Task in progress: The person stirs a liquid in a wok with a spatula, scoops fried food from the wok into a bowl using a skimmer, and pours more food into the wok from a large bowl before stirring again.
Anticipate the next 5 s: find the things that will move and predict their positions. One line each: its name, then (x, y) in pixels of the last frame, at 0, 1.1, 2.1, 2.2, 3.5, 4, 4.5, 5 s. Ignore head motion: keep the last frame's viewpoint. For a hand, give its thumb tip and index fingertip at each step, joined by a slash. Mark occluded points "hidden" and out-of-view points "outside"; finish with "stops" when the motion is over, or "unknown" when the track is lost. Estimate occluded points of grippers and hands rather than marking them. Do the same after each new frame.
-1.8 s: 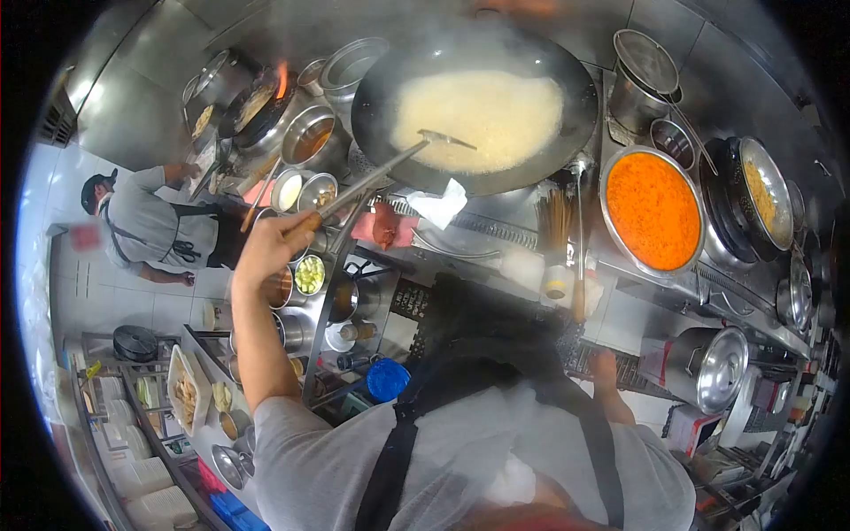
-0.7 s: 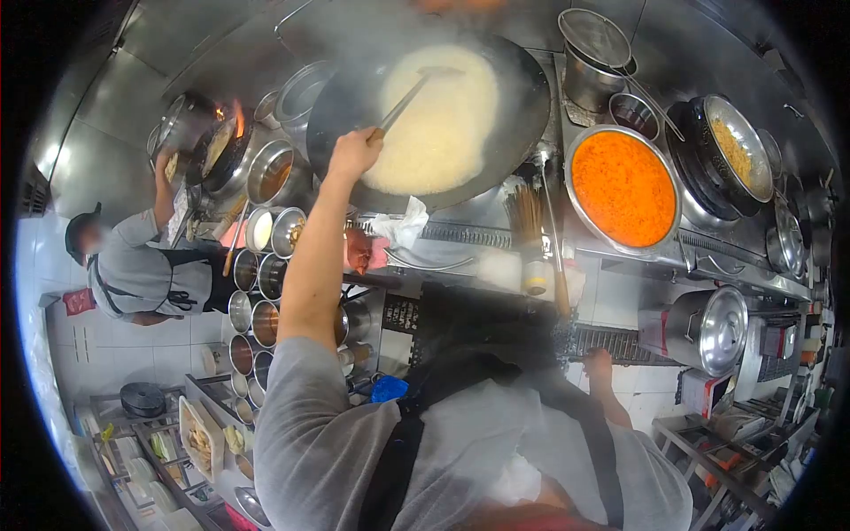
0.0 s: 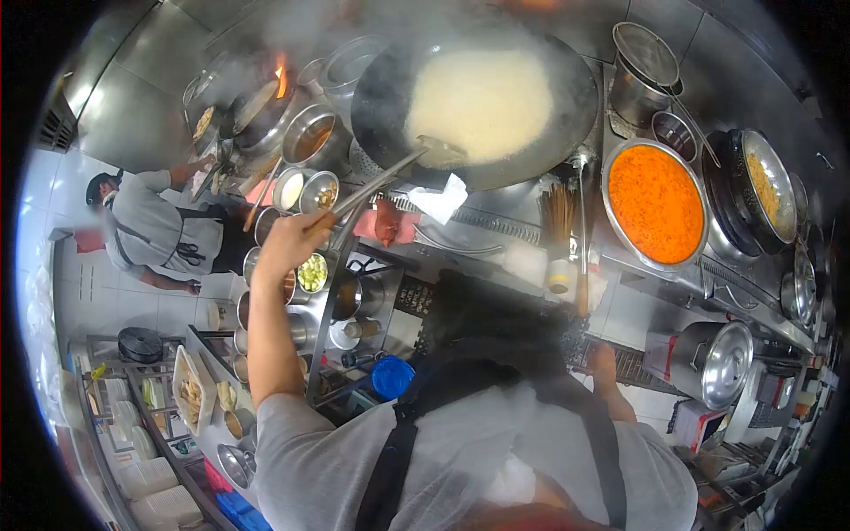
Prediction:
long metal spatula with wooden handle: (379, 182) (421, 86) (469, 127) (475, 117) (367, 153) (393, 159) (440, 103) (430, 81)
left hand: (327, 230)/(326, 208) (381, 121)/(383, 115) (435, 164)/(431, 145) (442, 150)/(440, 136) (329, 184)/(330, 174) (356, 206)/(358, 186) (407, 143)/(405, 124) (399, 115)/(396, 106)
right hand: (592, 350)/(592, 343) (590, 364)/(590, 361) (593, 364)/(593, 366) (592, 367)/(592, 370) (589, 353)/(589, 350) (591, 348)/(590, 343) (595, 364)/(596, 365) (591, 360)/(592, 355)

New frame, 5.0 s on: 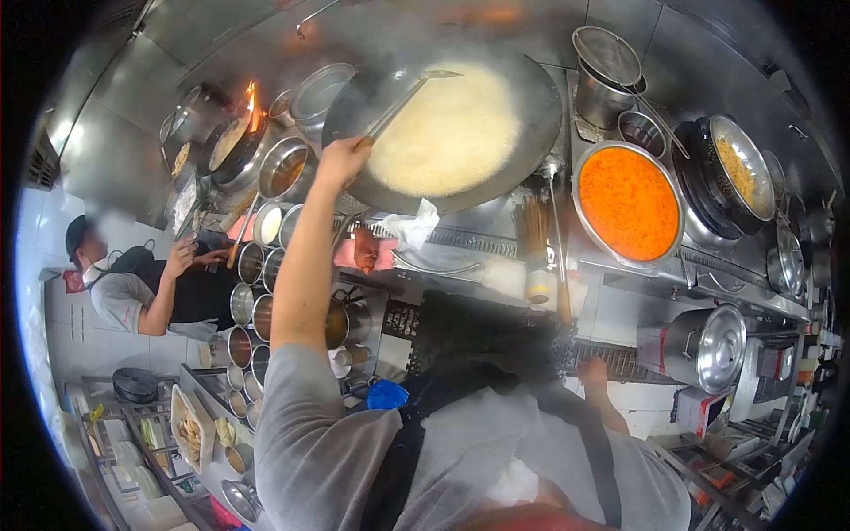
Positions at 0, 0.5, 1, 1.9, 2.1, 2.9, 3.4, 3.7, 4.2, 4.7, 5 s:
long metal spatula with wooden handle: (394, 109) (326, 209) (385, 172) (402, 112) (375, 147) (424, 168) (443, 117) (395, 118) (353, 212) (412, 144) (424, 115)
left hand: (367, 145)/(364, 137) (271, 268)/(274, 251) (355, 215)/(353, 202) (370, 144)/(375, 142) (314, 197)/(317, 186) (389, 208)/(388, 193) (416, 147)/(413, 135) (358, 157)/(353, 144) (306, 263)/(304, 244) (387, 177)/(384, 169) (401, 142)/(400, 140)

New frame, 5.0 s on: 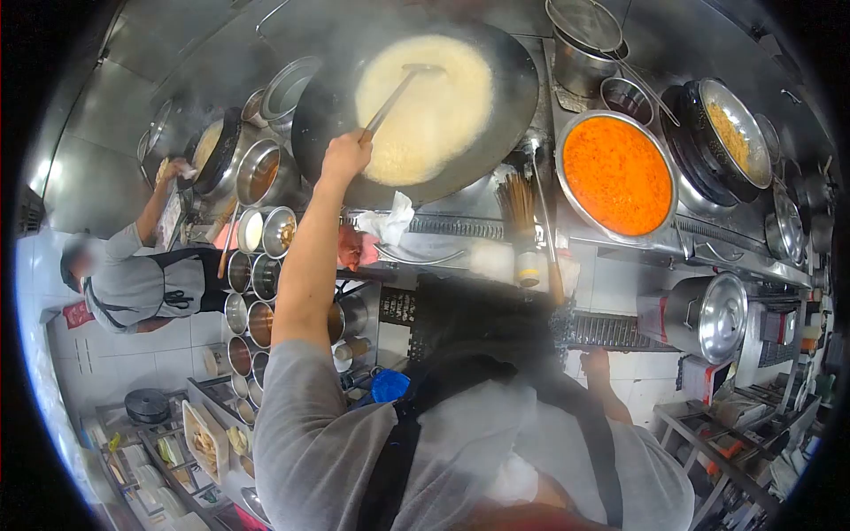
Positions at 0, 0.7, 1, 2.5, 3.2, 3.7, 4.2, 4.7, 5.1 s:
long metal spatula with wooden handle: (389, 104) (377, 205) (463, 230) (475, 67) (504, 146) (420, 105) (426, 101) (431, 98) (436, 95)
left hand: (367, 135)/(367, 133) (339, 269)/(341, 253) (460, 297)/(451, 255) (411, 361)/(404, 347) (459, 420)/(451, 415) (453, 506)/(444, 523) unknown
right hand: (584, 354)/(582, 348) (570, 305)/(569, 299) (520, 318)/(519, 292) (536, 82)/(530, 71) (585, 157)/(569, 136) (455, 109)/(455, 96) unknown

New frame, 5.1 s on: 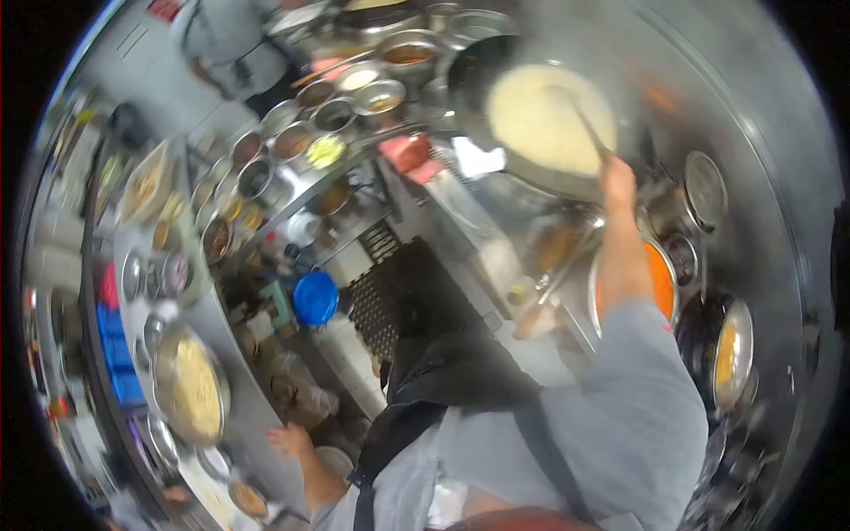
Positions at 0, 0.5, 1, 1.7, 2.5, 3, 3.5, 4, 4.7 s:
long metal spatula with wooden handle: (586, 125) (659, 170) (609, 193) (600, 117) (615, 198) (559, 129) (595, 115) (652, 190) (588, 142)
right hand: (609, 160)/(606, 156) (685, 205)/(684, 196) (645, 255)/(647, 233) (615, 147)/(611, 141) (663, 256)/(665, 236) (585, 169)/(583, 162) (616, 147)/(612, 144) (695, 245)/(698, 228) (613, 186)/(611, 175)

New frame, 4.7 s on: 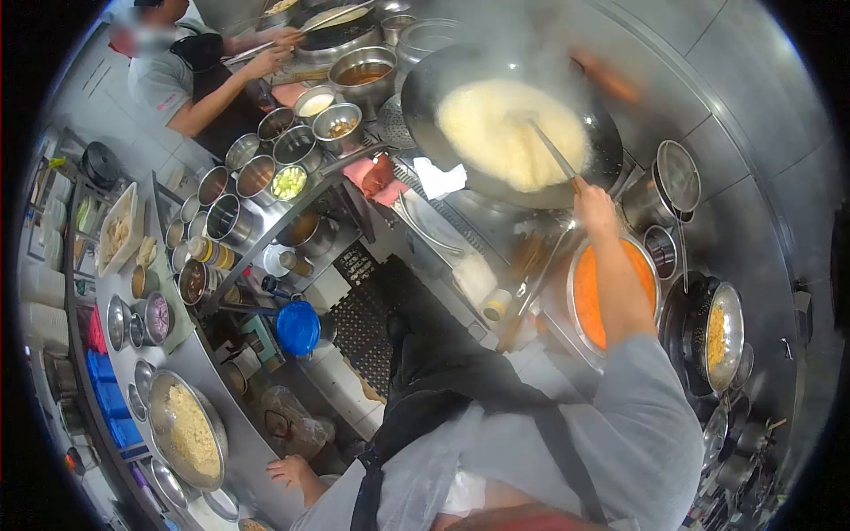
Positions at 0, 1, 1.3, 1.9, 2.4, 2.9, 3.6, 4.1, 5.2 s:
long metal spatula with wooden handle: (551, 147) (612, 206) (575, 206) (537, 126) (614, 154) (581, 208) (529, 122) (616, 162) (544, 125)
left hand: (284, 455)/(264, 464) (286, 455)/(266, 463) (285, 455)/(265, 463) (286, 456)/(266, 464) (287, 454)/(265, 461) (283, 458)/(266, 463) (286, 456)/(265, 463) (285, 475)/(264, 471) (286, 456)/(266, 463)
right hand: (582, 191)/(578, 179) (665, 270)/(669, 250) (621, 261)/(619, 241) (565, 163)/(563, 155) (650, 202)/(650, 188) (634, 268)/(638, 247) (555, 155)/(555, 149) (648, 195)/(649, 186) (570, 156)/(570, 154)

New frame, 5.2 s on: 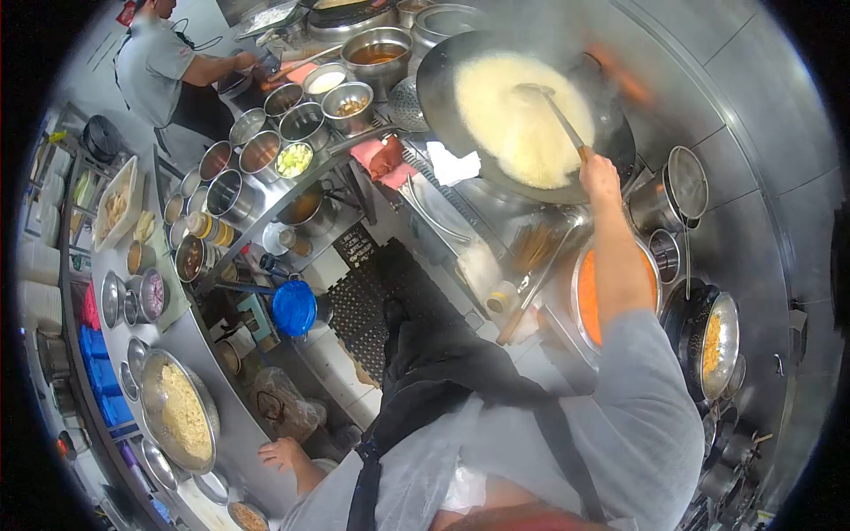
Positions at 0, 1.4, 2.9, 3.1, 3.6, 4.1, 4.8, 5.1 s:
long metal spatula with wooden handle: (562, 119) (558, 171) (577, 189) (555, 160) (574, 122) (640, 197) (560, 145) (563, 118)
right hand: (586, 153)/(585, 151) (589, 223)/(587, 208) (615, 247)/(616, 227) (588, 211)/(585, 192) (592, 151)/(589, 146) (678, 249)/(682, 232) (587, 188)/(586, 177) (586, 149)/(585, 146)

